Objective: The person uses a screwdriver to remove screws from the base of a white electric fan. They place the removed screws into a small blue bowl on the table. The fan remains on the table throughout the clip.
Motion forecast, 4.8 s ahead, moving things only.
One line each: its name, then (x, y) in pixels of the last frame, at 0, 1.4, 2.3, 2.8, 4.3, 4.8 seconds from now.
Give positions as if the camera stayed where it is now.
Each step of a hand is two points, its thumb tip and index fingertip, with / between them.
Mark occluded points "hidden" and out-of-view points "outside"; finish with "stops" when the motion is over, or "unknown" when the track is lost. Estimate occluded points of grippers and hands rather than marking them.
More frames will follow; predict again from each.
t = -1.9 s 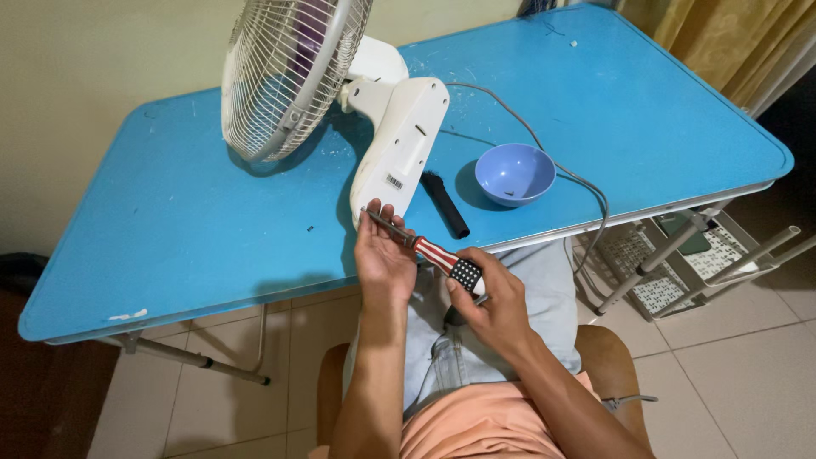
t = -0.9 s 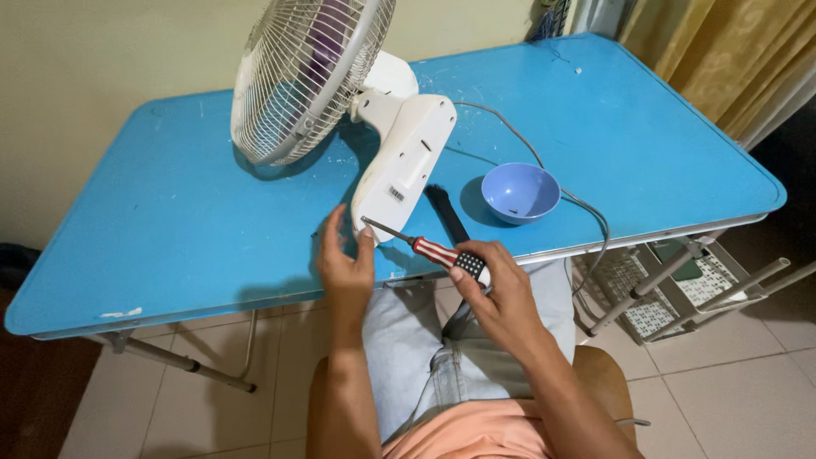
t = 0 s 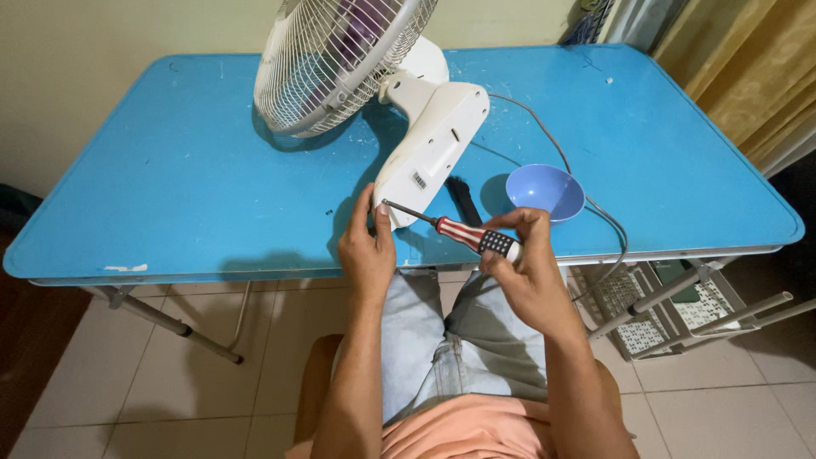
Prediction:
right hand: (485, 241)/(505, 217) (487, 247)/(504, 218) (485, 253)/(503, 231) (492, 249)/(507, 229) (490, 249)/(495, 233) (483, 256)/(494, 235)

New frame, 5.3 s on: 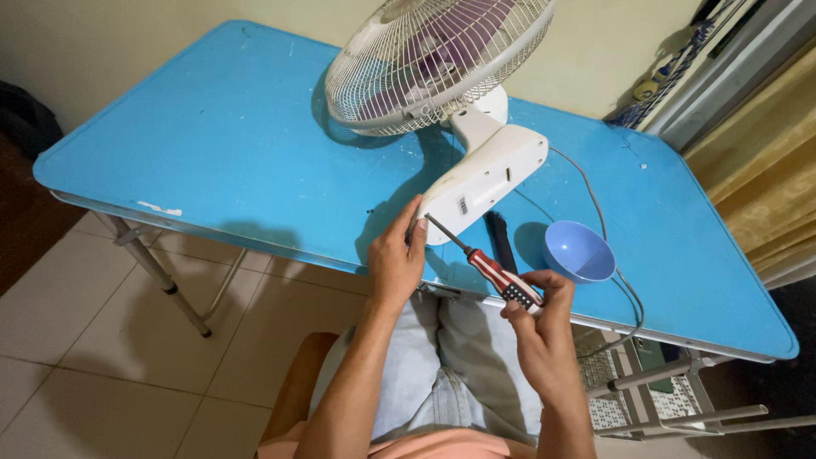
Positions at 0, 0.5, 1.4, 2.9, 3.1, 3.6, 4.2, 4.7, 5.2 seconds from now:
right hand: (514, 298)/(528, 276) (505, 301)/(527, 277) (510, 292)/(519, 280) (513, 287)/(526, 266) (513, 290)/(527, 273) (511, 283)/(528, 261) (507, 276)/(525, 256) (504, 278)/(524, 254) (502, 276)/(521, 251)

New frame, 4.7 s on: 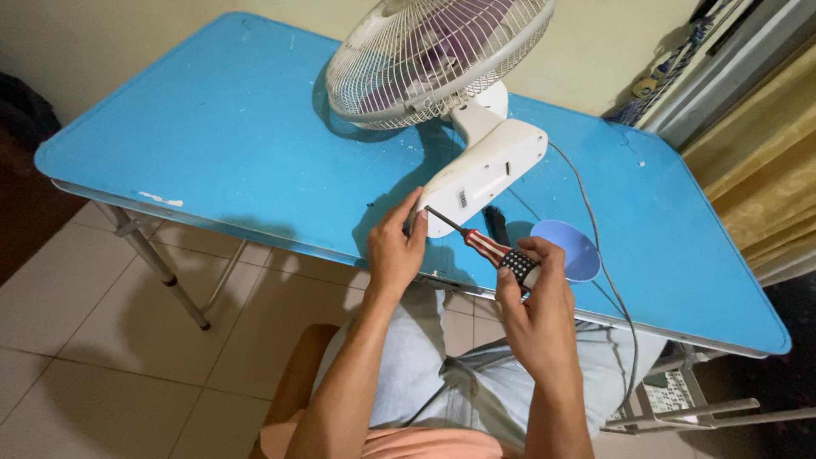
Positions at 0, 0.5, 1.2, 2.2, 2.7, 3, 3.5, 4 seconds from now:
right hand: (504, 268)/(523, 244) (501, 265)/(520, 241) (492, 271)/(508, 254) (490, 284)/(505, 268) (490, 283)/(506, 265) (499, 284)/(510, 271) stops

